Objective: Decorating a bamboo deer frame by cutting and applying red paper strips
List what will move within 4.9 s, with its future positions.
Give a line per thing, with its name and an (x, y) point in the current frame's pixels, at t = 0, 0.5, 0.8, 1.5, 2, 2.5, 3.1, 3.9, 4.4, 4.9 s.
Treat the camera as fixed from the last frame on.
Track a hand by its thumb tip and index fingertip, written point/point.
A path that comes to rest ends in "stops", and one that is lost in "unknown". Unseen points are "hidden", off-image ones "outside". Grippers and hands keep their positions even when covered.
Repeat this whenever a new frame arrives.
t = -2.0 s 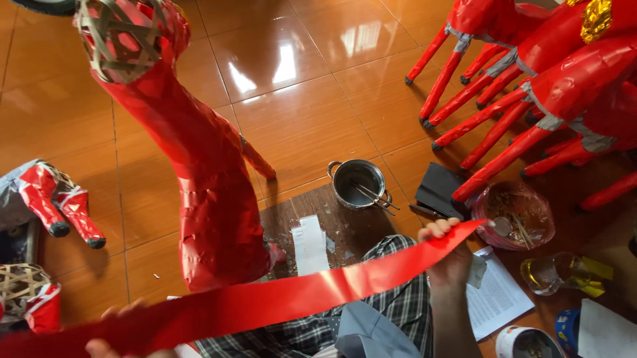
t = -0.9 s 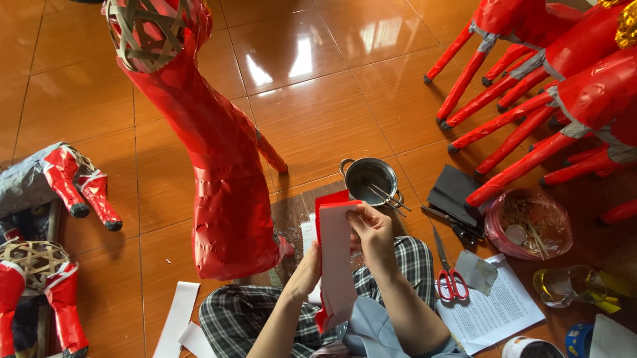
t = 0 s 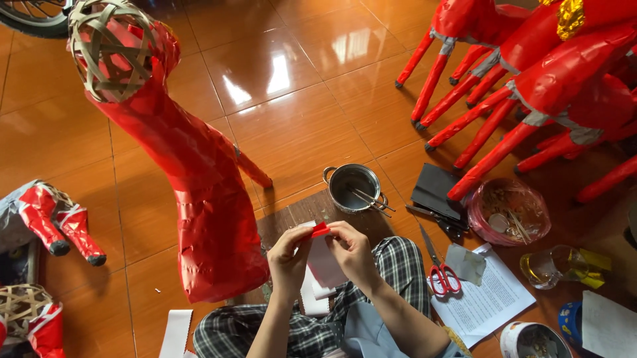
red paper strip with white back: (322, 253) (323, 266) stops
left hand: (311, 237)/(313, 231) (316, 248)/(316, 241) (318, 250)/(319, 243) (315, 250)/(316, 240) (317, 248)/(317, 241) (313, 249)/(315, 241) (314, 249)/(317, 245) (315, 250)/(317, 242) (315, 251)/(315, 241) (316, 254)/(317, 248)
right hand: (327, 238)/(317, 235) (321, 243)/(318, 238) (323, 241)/(320, 239) (322, 244)/(317, 239) (324, 243)/(319, 237) (328, 241)/(322, 229) (323, 245)/(317, 235) (324, 244)/(319, 230) (327, 246)/(321, 238) (328, 246)/(324, 246)

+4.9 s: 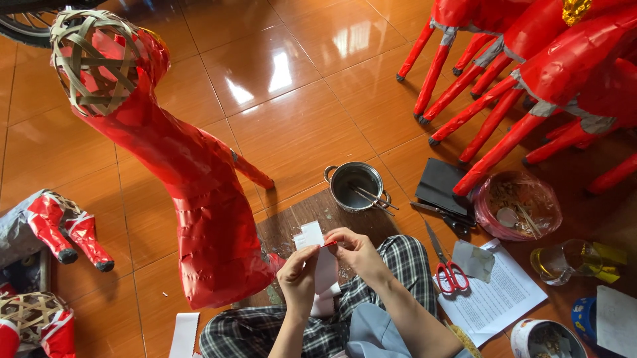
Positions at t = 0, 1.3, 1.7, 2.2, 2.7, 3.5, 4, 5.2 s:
red paper strip with white back: (326, 268) (336, 256) (376, 251) (328, 251) (370, 235) (321, 270) (322, 261) (333, 260)
left hand: (317, 255)/(318, 249) (299, 224)/(305, 209) (292, 212)/(297, 202) (284, 218)/(302, 201) (309, 247)/(301, 252) (295, 227)/(302, 217) (276, 219)/(278, 204) (314, 252)/(328, 240)
right hand: (328, 247)/(325, 247) (400, 287)/(393, 289) (458, 274)/(452, 268) (375, 259)/(372, 261) (389, 217)/(391, 216) (361, 325)/(361, 328) (382, 308)/(381, 309) (331, 234)/(340, 215)

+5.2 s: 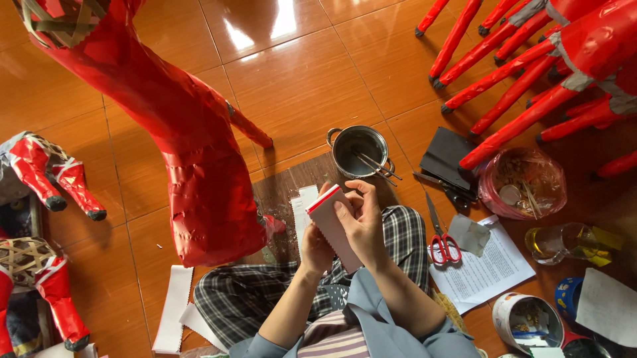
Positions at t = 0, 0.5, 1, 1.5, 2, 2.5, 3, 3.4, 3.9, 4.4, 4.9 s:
red paper strip with white back: (335, 229) (334, 220) (339, 235) (342, 249) (318, 247) (321, 246) (324, 240) (324, 224) (317, 226) (322, 242) (324, 254)
red-handled scissors: (440, 236) (440, 236) (440, 236) (440, 236) (437, 233) (439, 226) (437, 216) (408, 236) (398, 246) (391, 247) (380, 249)
left hand: (315, 218)/(330, 207) (324, 208)/(331, 196) (328, 218)/(338, 196) (347, 227)/(355, 211) (320, 225)/(331, 231) (320, 219)/(327, 214) (321, 211)/(338, 217) (321, 196)/(337, 203) (315, 199)/(332, 197) (332, 225)/(351, 219) (342, 234)/(351, 248)
right hand: (336, 203)/(347, 184) (337, 204)/(344, 185) (340, 210)/(337, 197) (370, 216)/(367, 211) (434, 249)/(440, 239) (437, 240)/(443, 225) (430, 230)/(442, 214) (413, 257)/(398, 248) (421, 263)/(384, 257) (417, 255)/(383, 267) (393, 248)/(374, 268)

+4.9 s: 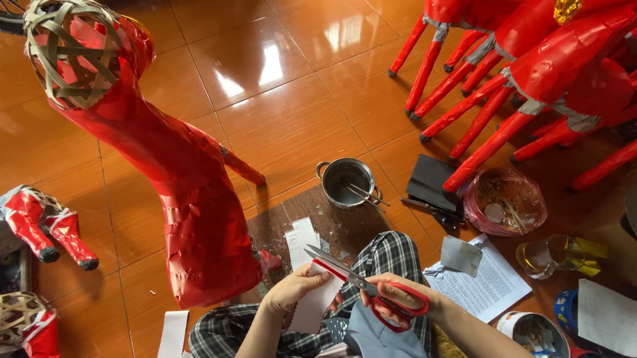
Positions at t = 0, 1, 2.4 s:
red paper strip with white back: (317, 296) (322, 298) (322, 268)
red-handled scissors: (368, 287) (337, 254) (322, 290)
left hand: (333, 274)/(343, 287) (338, 273)/(341, 286) (318, 250)/(332, 255)
right hand: (382, 285)/(366, 307) (339, 271)/(337, 249) (337, 283)/(325, 284)

